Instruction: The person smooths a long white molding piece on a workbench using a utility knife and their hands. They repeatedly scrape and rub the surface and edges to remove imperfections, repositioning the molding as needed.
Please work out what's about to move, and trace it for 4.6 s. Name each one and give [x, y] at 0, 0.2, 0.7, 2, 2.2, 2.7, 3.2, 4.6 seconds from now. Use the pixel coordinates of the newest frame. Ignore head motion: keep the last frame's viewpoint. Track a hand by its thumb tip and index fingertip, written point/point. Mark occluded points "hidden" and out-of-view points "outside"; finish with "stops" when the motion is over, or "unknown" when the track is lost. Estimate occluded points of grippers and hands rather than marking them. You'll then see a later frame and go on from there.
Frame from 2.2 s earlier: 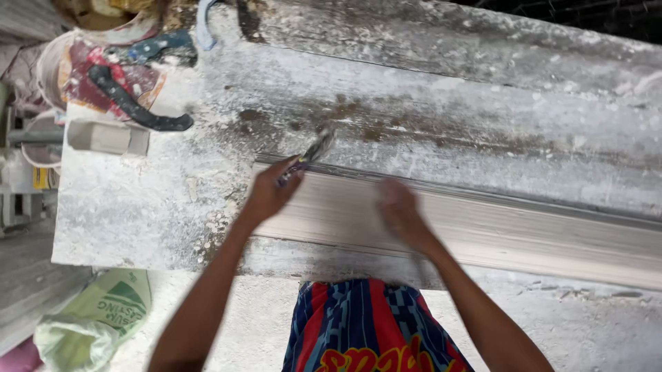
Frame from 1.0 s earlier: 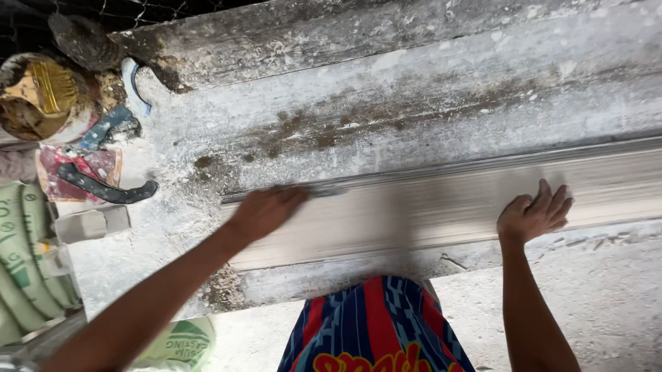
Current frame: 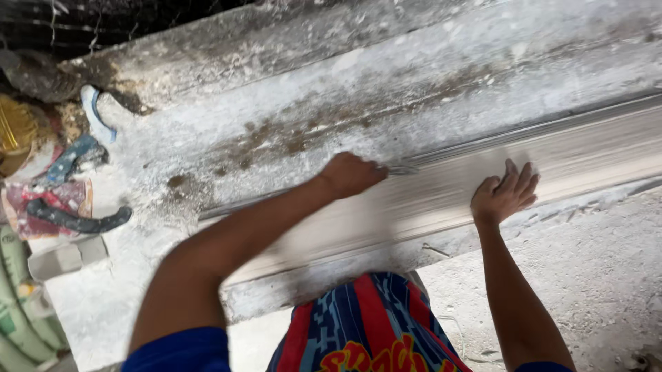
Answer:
utility knife: [387, 169] [343, 180] [426, 157] [402, 159] [313, 192] [408, 165] [483, 145] [479, 128]
left hand: [362, 178]/[374, 171] [326, 187]/[340, 180] [417, 159]/[421, 155] [395, 170]/[410, 150] [286, 201]/[314, 188] [395, 173]/[403, 165] [467, 156]/[463, 152] [467, 135]/[462, 134]
right hand: [501, 173]/[512, 157] [498, 178]/[509, 160] [497, 174]/[510, 156] [539, 161]/[561, 152] [536, 164]/[561, 153] [537, 166]/[559, 157] [537, 168]/[560, 157] [624, 131]/[651, 125]

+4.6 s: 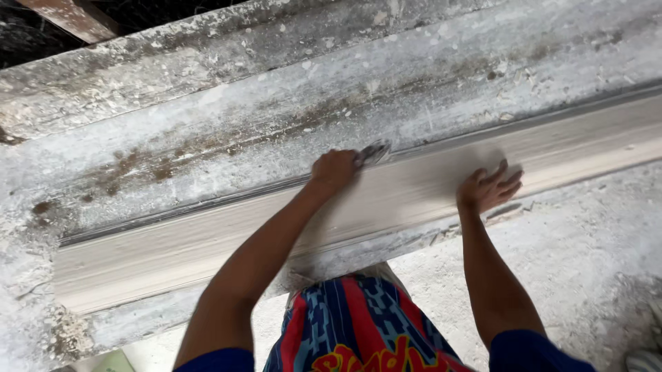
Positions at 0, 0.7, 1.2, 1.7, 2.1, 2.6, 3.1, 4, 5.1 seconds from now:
utility knife: [364, 157] [369, 170] [301, 188] [370, 164] [394, 155] [319, 174] [394, 159] [398, 160] [430, 146]
left hand: [352, 163]/[351, 163] [356, 177]/[360, 173] [277, 196]/[297, 183] [364, 172]/[373, 166] [383, 161]/[377, 163] [314, 184]/[309, 177] [392, 163]/[398, 153] [367, 166]/[395, 159] [431, 154]/[415, 152]
right hand: [489, 160]/[513, 154] [489, 168]/[511, 160] [488, 168]/[513, 161] [488, 170]/[512, 159] [485, 170]/[509, 160] [483, 172]/[507, 162] [483, 173]/[511, 161] [529, 169]/[550, 152] [564, 143]/[582, 135]

